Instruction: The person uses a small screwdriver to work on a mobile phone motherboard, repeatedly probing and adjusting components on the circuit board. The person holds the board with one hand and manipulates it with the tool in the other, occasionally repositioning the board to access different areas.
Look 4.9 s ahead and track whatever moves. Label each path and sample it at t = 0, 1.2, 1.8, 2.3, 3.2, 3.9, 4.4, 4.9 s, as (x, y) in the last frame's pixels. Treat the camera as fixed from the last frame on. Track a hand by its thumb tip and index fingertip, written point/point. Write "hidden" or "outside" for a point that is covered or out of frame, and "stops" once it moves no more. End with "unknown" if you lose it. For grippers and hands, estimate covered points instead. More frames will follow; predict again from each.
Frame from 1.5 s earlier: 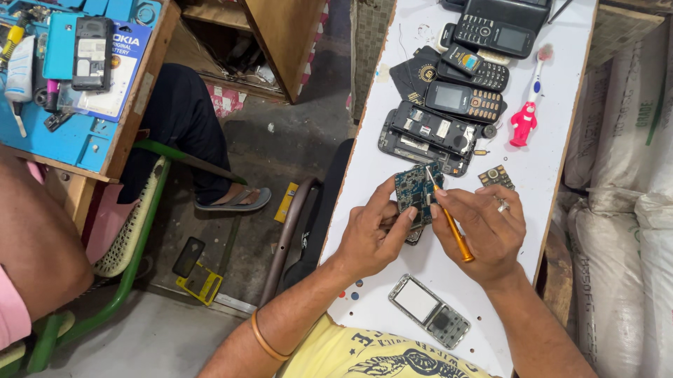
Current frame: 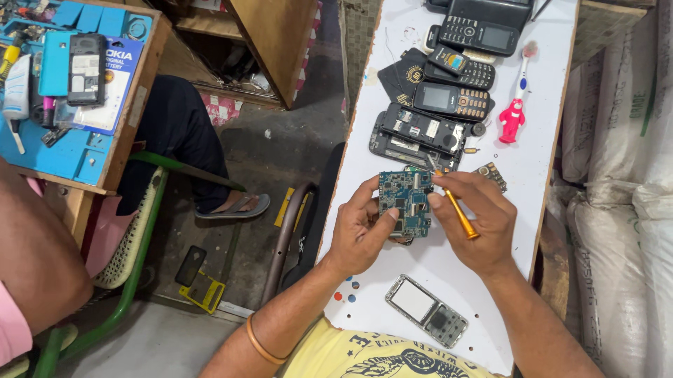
blue phone circuit board: (405, 204) (376, 183) (381, 183) (392, 190) (396, 194) (401, 197) (409, 205) (411, 210)
small orange screwdriver: (454, 203) (448, 214) (448, 217) (449, 222) (451, 221) (451, 222) (474, 214) (472, 215)
left hand: (393, 211)/(394, 176) (365, 190)/(364, 165) (383, 193)/(391, 177) (407, 216)/(408, 202) (407, 219)/(408, 208) (412, 222)/(410, 210) (414, 227)/(404, 216) (417, 233)/(407, 223)
right hand: (432, 197)/(439, 181) (425, 209)/(426, 201) (421, 217)/(421, 208) (419, 217)/(419, 209) (424, 215)/(422, 207) (424, 218)/(424, 210) (448, 202)/(448, 194) (445, 203)/(446, 195)

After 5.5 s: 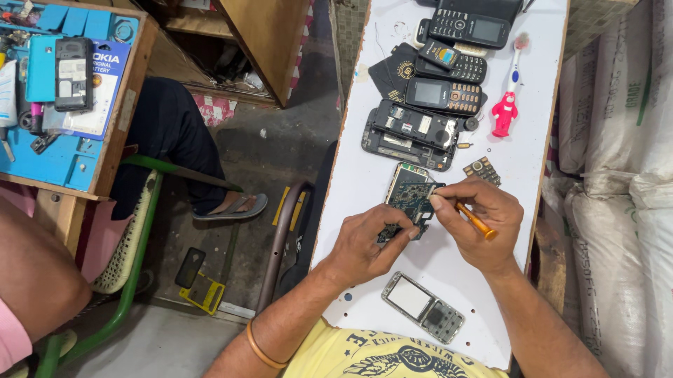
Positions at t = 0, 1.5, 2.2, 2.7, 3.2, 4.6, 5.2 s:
small orange screwdriver: (465, 211) (465, 202) (468, 202) (466, 203) (462, 202) (479, 214) (476, 211)
left hand: (413, 233)/(406, 223) (404, 229)/(397, 171) (404, 229)/(392, 168) (404, 229)/(393, 169) (404, 228)/(393, 167) (405, 228)/(411, 188) (404, 225)/(408, 186)
right hand: (437, 201)/(440, 192) (434, 198)/(432, 186) (440, 196)/(437, 192) (435, 195)/(435, 190) (433, 196)/(434, 174) (448, 219)/(451, 203) (445, 215)/(450, 205)

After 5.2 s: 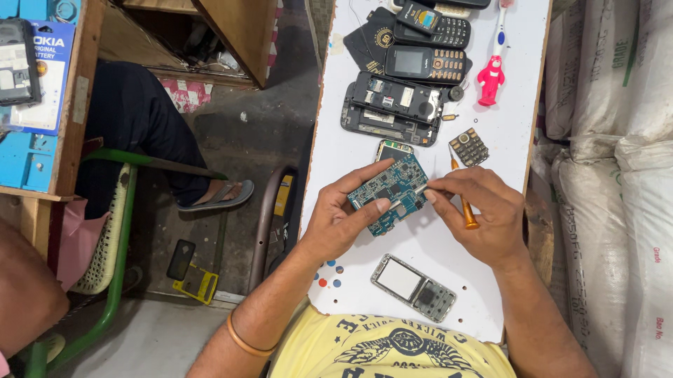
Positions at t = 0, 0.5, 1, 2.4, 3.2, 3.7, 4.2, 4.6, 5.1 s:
blue phone circuit board: (390, 195) (388, 194) (383, 194) (390, 183) (400, 185) (403, 187) (398, 183) stops
small orange screwdriver: (461, 187) (450, 192) (442, 194) (462, 193) (439, 212) (453, 219) (472, 202) (470, 200) (464, 203)
left hand: (387, 206)/(390, 165) (386, 204)/(389, 166) (376, 194)/(386, 169) (391, 199)/(389, 181) (404, 214)/(402, 202) (407, 217)/(400, 205) (394, 209)/(392, 198) (389, 204)/(383, 163) (393, 207)/(389, 168)
right hand: (429, 193)/(434, 182) (424, 196)/(429, 190) (416, 201)/(421, 196) (445, 192)/(443, 180) (421, 212)/(426, 200) (419, 215)/(420, 206) (447, 197)/(448, 191) (443, 192)/(448, 185) (437, 194)/(440, 187)

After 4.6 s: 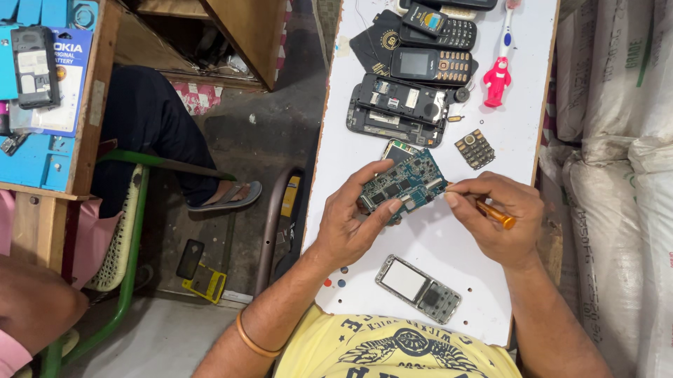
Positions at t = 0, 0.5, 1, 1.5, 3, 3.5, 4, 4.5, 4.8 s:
small orange screwdriver: (477, 204) (471, 207) (471, 208) (472, 204) (465, 203) (460, 200) (463, 197) (485, 177) (482, 172)
left hand: (395, 206)/(390, 165) (399, 209)/(396, 170) (400, 211)/(399, 173) (399, 209)/(397, 172) (393, 204)/(391, 167) (391, 201)/(386, 163) (378, 188)/(376, 155) (390, 198)/(390, 185) (392, 205)/(399, 199)
right hand: (450, 194)/(455, 188) (443, 197)/(446, 190) (442, 195)/(448, 188) (438, 195)/(448, 179) (433, 194)/(442, 185) (431, 195)/(433, 181) (438, 192)/(442, 178) (464, 178)/(472, 166) (462, 181)/(468, 168)

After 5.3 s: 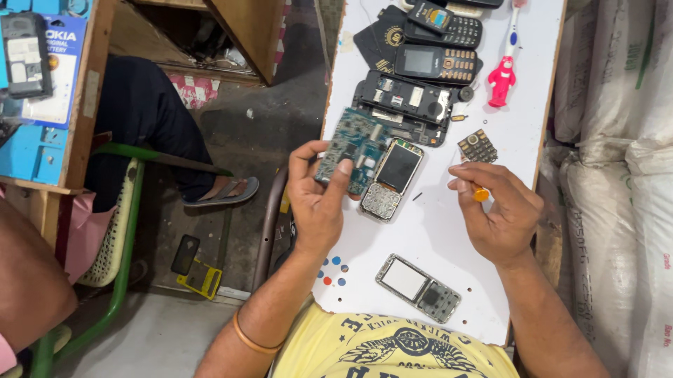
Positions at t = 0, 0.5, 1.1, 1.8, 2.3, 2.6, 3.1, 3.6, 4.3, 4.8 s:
blue phone circuit board: (352, 152) (377, 170) (378, 169) (377, 169) (379, 174) (378, 183) (368, 175) (381, 183) (389, 181) (386, 181)
small orange screwdriver: (474, 184) (467, 194) (468, 205) (458, 204) (454, 203) (455, 203) (466, 198) (477, 212) (462, 220) (455, 221)
left hand: (344, 166)/(328, 146) (366, 178)/(361, 146) (370, 179)/(364, 146) (367, 178)/(365, 148) (367, 183)/(365, 154) (371, 186)/(368, 159) (367, 182)/(356, 153) (377, 189)/(372, 171) (387, 185)/(380, 172) (383, 185)/(378, 169)
right hand: (464, 179)/(459, 171) (460, 198)/(452, 178) (477, 216)/(466, 191) (461, 212)/(452, 190) (462, 213)/(453, 192) (468, 205)/(457, 189) (454, 194)/(465, 187) (462, 205)/(466, 181) (446, 212)/(446, 191) (440, 215)/(436, 194)

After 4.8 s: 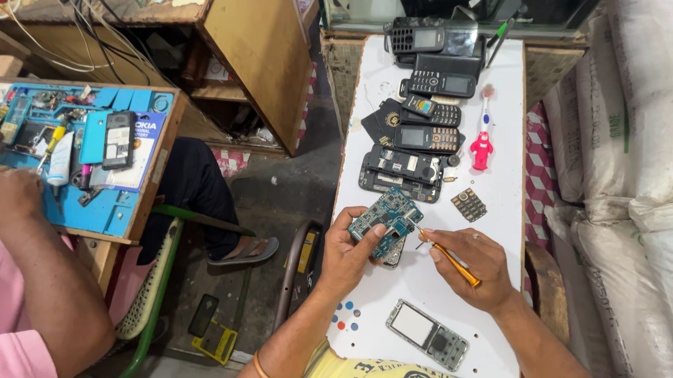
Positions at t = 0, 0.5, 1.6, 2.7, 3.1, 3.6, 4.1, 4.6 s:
blue phone circuit board: (386, 222) (384, 223) (382, 223) (387, 225) (381, 218) (375, 234) (378, 241) (381, 241)
small orange screwdriver: (447, 255) (454, 249) (431, 260) (444, 255) (442, 261) (427, 257) (412, 253) (416, 243)
left hand: (382, 224)/(379, 212) (380, 226)/(378, 213) (372, 225)/(378, 208) (388, 239)/(383, 218) (380, 235)/(376, 216) (368, 229)/(366, 211) (377, 239)/(370, 208) (379, 240)/(375, 212)
right hand: (434, 251)/(428, 231) (442, 244)/(434, 226) (418, 259)/(409, 242) (432, 245)/(428, 232) (426, 254)/(421, 245) (425, 337)/(420, 326) (397, 248)/(395, 233) (398, 237)/(397, 226)

